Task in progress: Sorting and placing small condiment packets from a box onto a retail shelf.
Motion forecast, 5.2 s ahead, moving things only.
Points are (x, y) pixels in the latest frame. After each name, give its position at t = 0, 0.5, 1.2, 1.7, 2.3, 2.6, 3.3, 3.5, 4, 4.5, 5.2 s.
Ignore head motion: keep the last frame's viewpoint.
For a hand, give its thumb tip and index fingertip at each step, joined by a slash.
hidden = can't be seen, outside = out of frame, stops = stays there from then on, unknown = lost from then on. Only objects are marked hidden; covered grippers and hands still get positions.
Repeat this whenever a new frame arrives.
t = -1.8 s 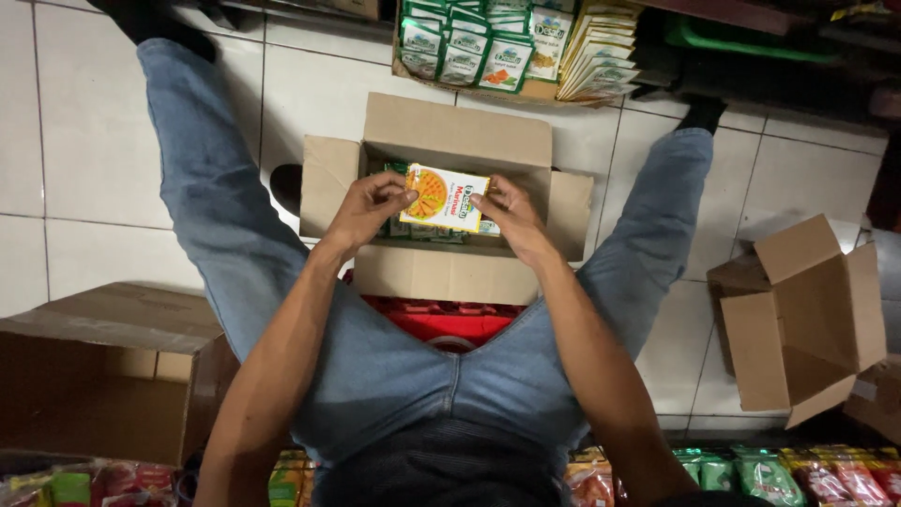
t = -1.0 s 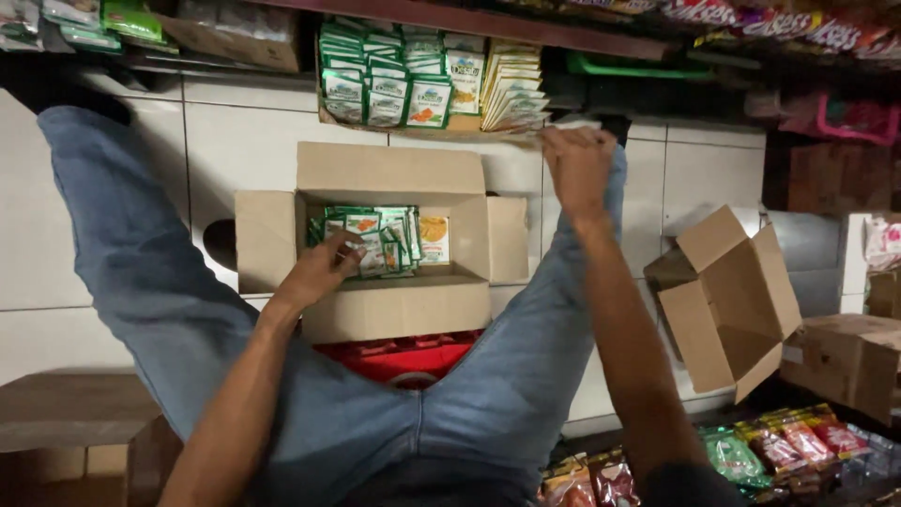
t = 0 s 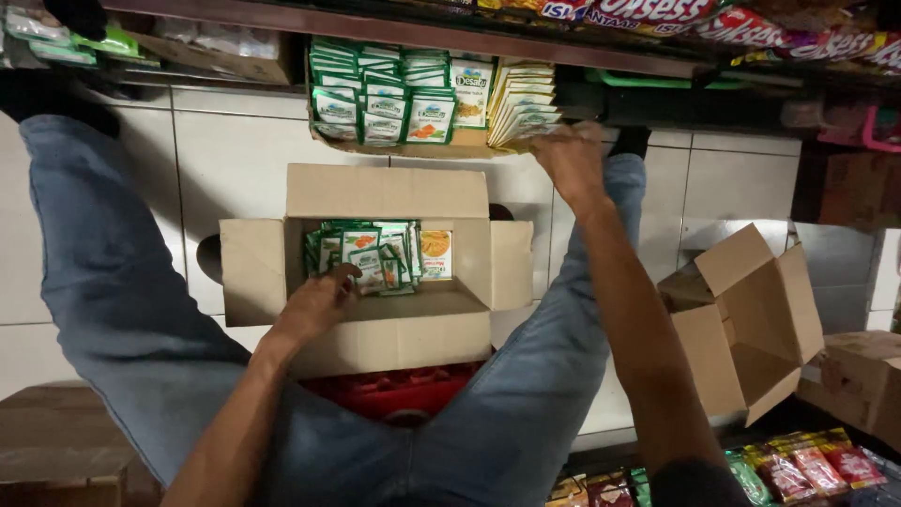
yellow and white seasoning packet: (436, 253) (436, 253) (436, 253) (441, 261) (424, 267) (422, 283) (466, 253) (549, 208) (551, 148) (544, 140) (534, 143)
left hand: (353, 296)/(356, 275) (352, 292)/(352, 275) (354, 292)/(345, 275) (360, 292)/(358, 267) (384, 305)/(386, 288) (380, 308)/(380, 292) (389, 308)/(391, 291) (404, 298)/(405, 285) (502, 195)/(504, 167) (522, 154)/(521, 144) (510, 157)/(508, 149)
right hand: (534, 151)/(532, 146) (528, 151)/(525, 138) (438, 255)/(433, 217) (437, 251)/(441, 241) (418, 302)/(411, 275) (408, 317)/(405, 280) (478, 269)/(484, 251) (553, 218)/(562, 196) (562, 162)/(561, 144) (549, 151)/(554, 140) (546, 153)/(550, 143)

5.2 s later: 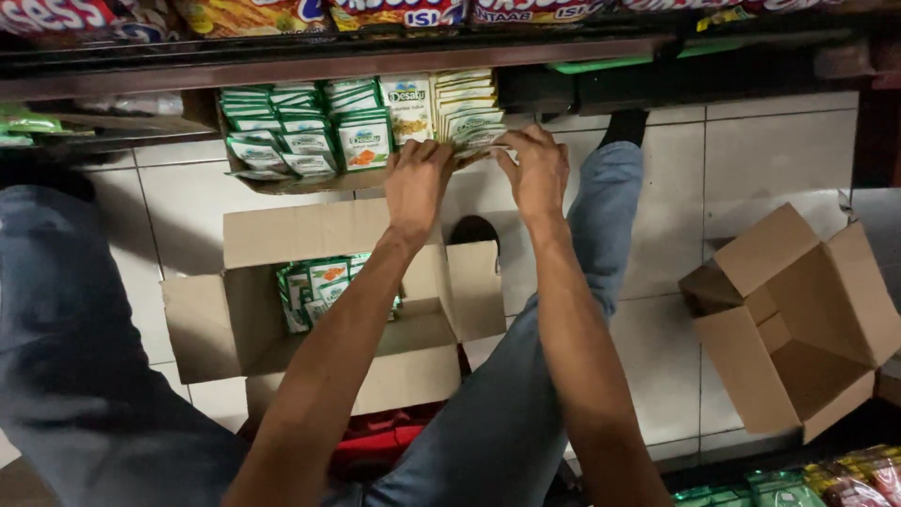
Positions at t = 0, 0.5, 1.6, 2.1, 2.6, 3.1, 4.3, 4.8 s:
yellow and white seasoning packet: (477, 145) (476, 145) (475, 140) (473, 139) (478, 132) (467, 134) (456, 136) (456, 136)
left hand: (452, 164)/(448, 156) (456, 163)/(451, 155) (441, 180)/(445, 159) (436, 182)/(441, 161) (444, 181)/(438, 163) (435, 182)/(441, 170) (207, 295)/(222, 285) (215, 287)/(227, 281)
right hand: (493, 155)/(497, 143) (494, 157)/(495, 144) (490, 163)/(487, 151) (487, 163)/(485, 151) (484, 161)/(490, 137) (454, 171)/(481, 106) (376, 291)/(376, 281) (382, 278)/(368, 260)

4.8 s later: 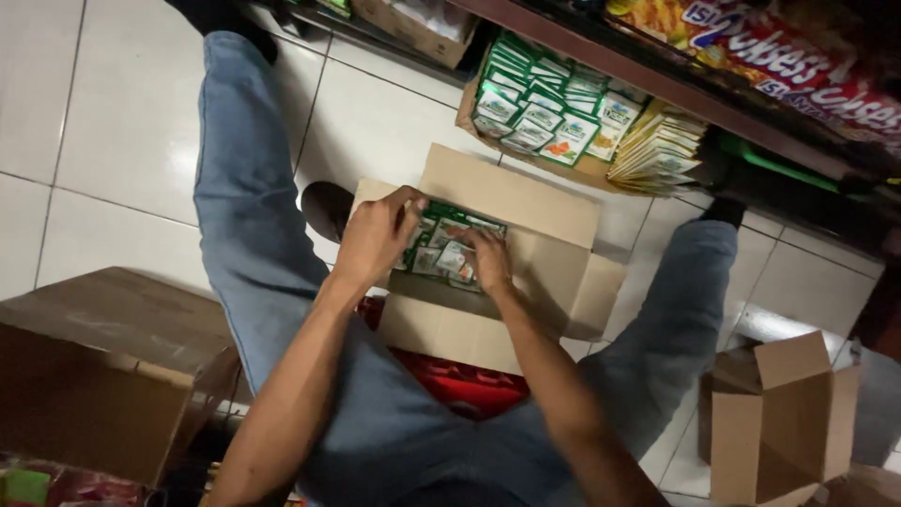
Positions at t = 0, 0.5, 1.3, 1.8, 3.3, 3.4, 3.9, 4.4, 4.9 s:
green and white seasoning sachet: (456, 261) (481, 233) (512, 152) (524, 113) (517, 119) (523, 122) (544, 128) stops
green and white sachet with orange picture: hidden hidden hidden hidden hidden hidden hidden (461, 235) (502, 238)
left hand: (421, 201)/(420, 200) (458, 255)/(453, 233) (450, 238)/(446, 221) (454, 237)/(445, 223) (447, 243)/(441, 223) (446, 246)/(444, 222) (444, 246)/(434, 226) (446, 247)/(436, 219) (462, 255)/(455, 237)
right hand: (470, 252)/(466, 231) (499, 246)/(503, 231) (531, 168)/(541, 150) (519, 107)/(525, 95) (498, 126)/(506, 111) (494, 134)/(507, 115) (456, 256)/(455, 230) (464, 248)/(456, 240) (496, 260)/(494, 243)

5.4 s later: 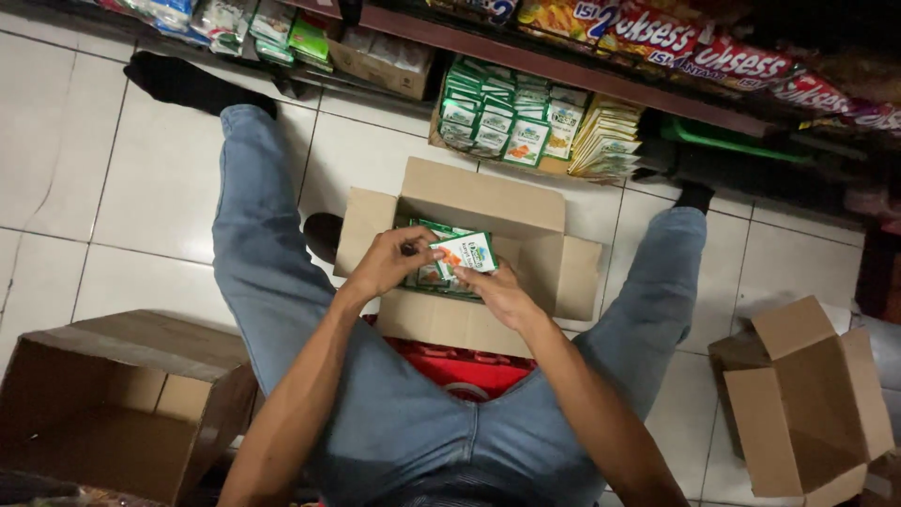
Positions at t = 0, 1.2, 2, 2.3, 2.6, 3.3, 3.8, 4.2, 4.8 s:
green and white sachet with orange picture: (463, 256) (485, 227) (524, 160) (521, 159) (528, 150) stops
green and white sachet with orange picture: hidden (460, 281) (460, 281) (460, 281) (460, 281) (445, 271) (461, 259) (460, 257) (536, 208)
left hand: (440, 255)/(437, 248) (433, 254)/(432, 252) (418, 268)/(418, 261) (422, 265)/(419, 259) (427, 262)/(419, 258) (425, 260)/(419, 246) (441, 264)/(440, 265) (444, 265)/(449, 259) (454, 270)/(455, 261)
right hand: (458, 270)/(455, 259) (503, 235)/(508, 228) (535, 157)/(538, 148) (530, 149)/(541, 136) (484, 197)/(489, 189) (456, 272)/(454, 258) (487, 272)/(488, 267) (488, 265)/(489, 262) (557, 211)/(558, 202)

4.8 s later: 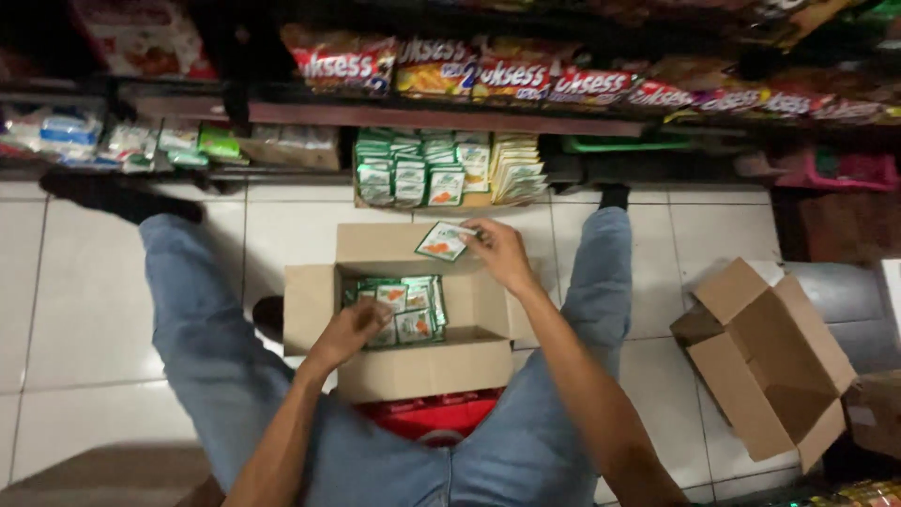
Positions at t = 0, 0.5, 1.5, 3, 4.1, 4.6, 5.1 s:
green and white sachet with orange picture: (445, 241) (454, 190) (439, 185) (438, 186) (438, 186) (438, 186) hidden
green and white sachet with orange picture: hidden hidden hidden (403, 284) (400, 298) (431, 241) (448, 187)
left hand: (386, 319)/(387, 309) (377, 335)/(381, 330) (375, 335)/(377, 326) (387, 329)/(386, 313) (378, 302)/(377, 297) (376, 301)/(378, 292) (383, 333)/(386, 321)
right hand: (462, 239)/(462, 230) (468, 189)/(468, 180) (444, 205)/(450, 190) (412, 306)/(413, 293) (391, 322)/(389, 307) (442, 243)/(438, 230) (455, 196)/(456, 185)

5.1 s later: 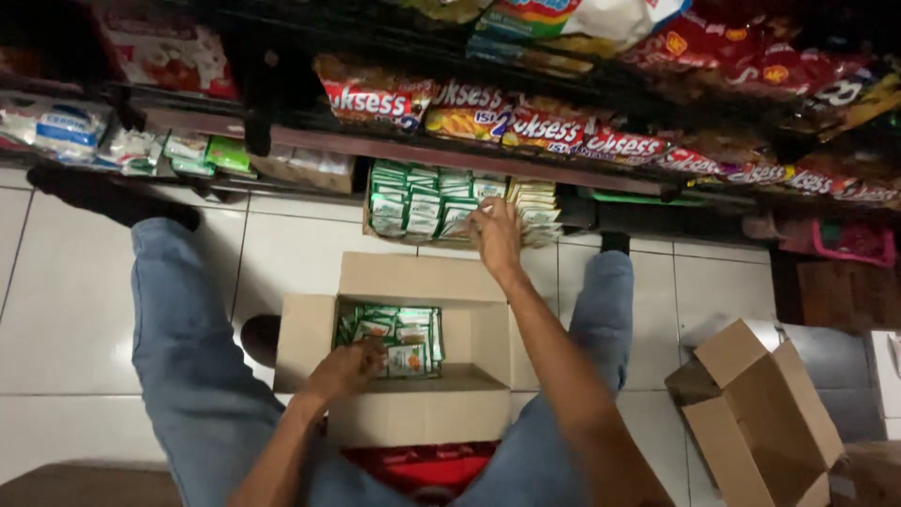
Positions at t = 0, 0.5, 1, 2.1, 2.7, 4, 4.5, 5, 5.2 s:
green and white sachet with orange picture: (404, 361) (404, 361) (404, 361) (400, 319) (398, 329) (484, 231) (475, 233) (463, 231) (463, 231)
left hand: (377, 366)/(381, 352) (375, 366)/(379, 357) (378, 364)/(378, 348) (377, 327)/(366, 314) (372, 337)/(371, 340) (392, 358)/(386, 350) (398, 363)/(399, 346) (383, 347)/(378, 335) (380, 342)/(372, 331)
right hand: (467, 231)/(468, 220) (463, 231)/(462, 222) (424, 291)/(425, 283) (409, 333)/(406, 321) (417, 332)/(408, 333) (489, 242)/(487, 236) (474, 244)/(477, 235) (410, 349)/(402, 337) (402, 349)/(392, 342)

